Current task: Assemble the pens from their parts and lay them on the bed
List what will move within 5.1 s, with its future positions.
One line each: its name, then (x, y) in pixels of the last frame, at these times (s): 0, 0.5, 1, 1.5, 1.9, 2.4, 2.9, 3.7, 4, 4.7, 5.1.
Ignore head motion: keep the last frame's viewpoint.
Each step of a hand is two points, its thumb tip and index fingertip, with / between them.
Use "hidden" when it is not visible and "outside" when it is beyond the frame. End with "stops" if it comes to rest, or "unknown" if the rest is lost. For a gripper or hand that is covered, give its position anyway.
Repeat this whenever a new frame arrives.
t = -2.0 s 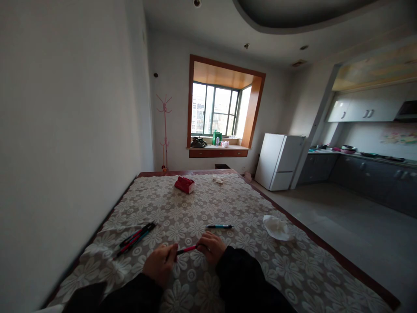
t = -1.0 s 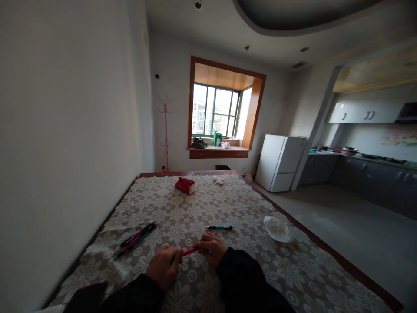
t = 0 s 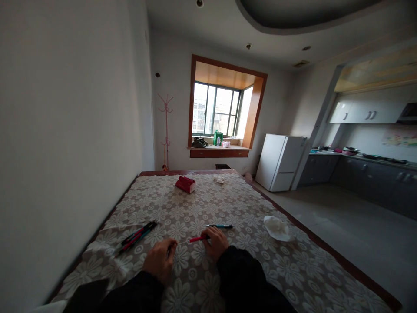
red pen barrel: (197, 239) (196, 246) (195, 252) (196, 251) (195, 251) (195, 252) (194, 251) (197, 249) (198, 246) (201, 245) (206, 240)
black grip section of red pen: (170, 249) (172, 248) (176, 255) (175, 250) (177, 249) (178, 251) (177, 251) (178, 252) (180, 251) (176, 255) (177, 254)
left hand: (174, 245)/(178, 247) (175, 250)/(177, 245) (179, 254)/(183, 249) (171, 254)/(180, 247) (177, 252)/(181, 247) (177, 255)/(183, 251) (175, 259)/(183, 249) (181, 262)/(184, 256) (180, 258)/(183, 256) stops
right hand: (205, 241)/(202, 239) (204, 246)/(200, 244) (197, 251)/(195, 246) (208, 240)/(205, 242) (202, 245)/(201, 246) (212, 242)/(209, 244) (203, 250)/(202, 250) (204, 246)/(202, 247) (206, 244)/(204, 244) (209, 242)/(204, 243) (214, 238)/(211, 238)

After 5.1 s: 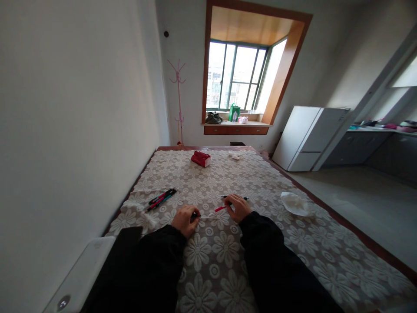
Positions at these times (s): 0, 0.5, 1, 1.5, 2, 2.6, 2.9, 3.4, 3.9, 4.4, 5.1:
left hand: (197, 219)/(200, 216) (198, 219)/(200, 216) (191, 217)/(198, 214) (188, 219)/(196, 213) (194, 218)/(197, 214) (198, 217)/(197, 214) (193, 218)/(197, 212) (195, 216)/(196, 212) (201, 215)/(200, 215) (204, 217)/(203, 217) (195, 217)/(199, 215)
right hand: (229, 207)/(226, 206) (222, 209)/(221, 209) (221, 216)/(220, 216) (223, 215)/(221, 215) (223, 216)/(221, 215) (217, 217)/(216, 216) (217, 215)/(216, 214) (219, 211)/(217, 212) (215, 213)/(213, 211) (210, 218)/(210, 219) (214, 215)/(213, 217)

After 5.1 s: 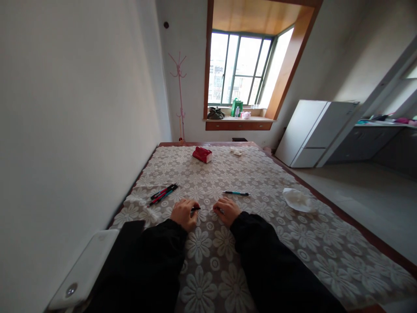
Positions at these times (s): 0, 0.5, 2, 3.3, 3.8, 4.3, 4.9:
red pen barrel: hidden hidden hidden hidden (222, 203) (220, 206) (221, 211)
right hand: (215, 210)/(214, 211) (212, 211)/(211, 212) (217, 205)/(216, 206) (214, 211)/(213, 208) (226, 204)/(219, 196) (222, 208)/(218, 206) (223, 213)/(220, 213)

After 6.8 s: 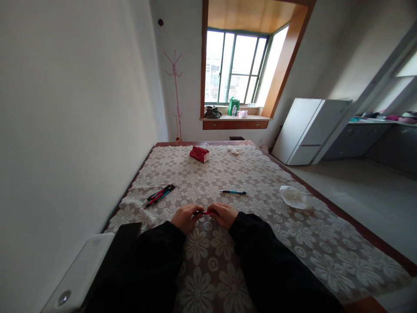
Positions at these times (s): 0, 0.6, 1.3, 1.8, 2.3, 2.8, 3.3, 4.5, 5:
red pen barrel: (207, 212) (209, 211) (207, 211) (205, 210) (206, 206) (209, 206) (209, 204) stops
black grip section of red pen: (199, 213) (201, 212) (198, 212) (198, 210) (200, 206) stops
left hand: (201, 215)/(204, 212) (200, 213)/(204, 212) (201, 213)/(203, 214) (199, 213)/(202, 213) (196, 206)/(198, 209) (198, 208)/(198, 209) (192, 203)/(192, 211) (194, 204)/(194, 208) (195, 205)/(195, 206)
right hand: (210, 215)/(207, 213) (209, 216)/(208, 209) (210, 211)/(211, 213) (209, 213)/(211, 212) (209, 208)/(210, 207) (212, 207)/(212, 207) (215, 203)/(216, 202) (227, 195)/(219, 199) (218, 198)/(218, 197)

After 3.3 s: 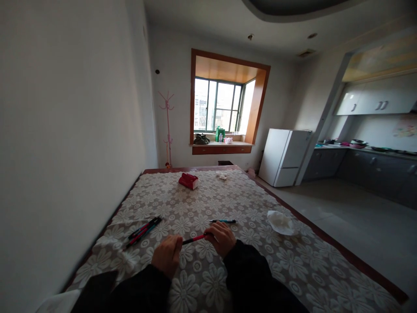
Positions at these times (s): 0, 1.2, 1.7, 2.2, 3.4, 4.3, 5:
red pen barrel: (199, 237) (199, 234) (200, 234) (224, 223) stops
black grip section of red pen: (188, 241) (188, 238) (189, 238) (214, 222) stops
blue pen barrel: hidden hidden hidden hidden hidden (182, 235) (196, 250)
black grip section of blue pen: hidden hidden hidden hidden hidden (189, 227) (192, 239)
left hand: (180, 238)/(180, 249) (182, 239)/(182, 244) (184, 240)/(183, 242) (167, 237)/(162, 225) (166, 238)/(161, 227) (183, 240)/(181, 230) (199, 255)/(196, 241)
right hand: (204, 237)/(205, 235) (216, 225)/(208, 231) (208, 230)/(208, 229) (233, 222)/(232, 221) (234, 221)/(230, 218) (204, 245)/(201, 245) (196, 259)/(192, 249)

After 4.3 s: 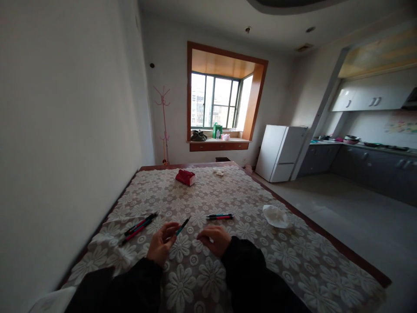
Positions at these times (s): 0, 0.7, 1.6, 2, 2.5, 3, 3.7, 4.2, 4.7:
blue pen barrel: (179, 230) (193, 244) (193, 243) (193, 243) (195, 242) (195, 243) (197, 245) (200, 242) (206, 237)
black grip section of blue pen: (186, 223) (189, 234) (186, 245) (186, 246) (188, 244) (186, 243) (188, 246) (187, 242) (180, 241)
left hand: (179, 235)/(178, 226) (195, 250)/(193, 236) (185, 239)/(183, 251) (186, 241)/(185, 249) (189, 246)/(187, 249) (189, 244)/(190, 244) (188, 245)/(187, 251) (185, 244)/(190, 242) (180, 243)/(183, 238)
right hand: (201, 239)/(197, 240) (192, 253)/(189, 244) (199, 244)/(197, 246) (198, 246)/(197, 242) (196, 248)/(195, 242) (199, 249)/(196, 242) (199, 250)/(195, 243) (200, 241)/(198, 241) (203, 237)/(202, 239)

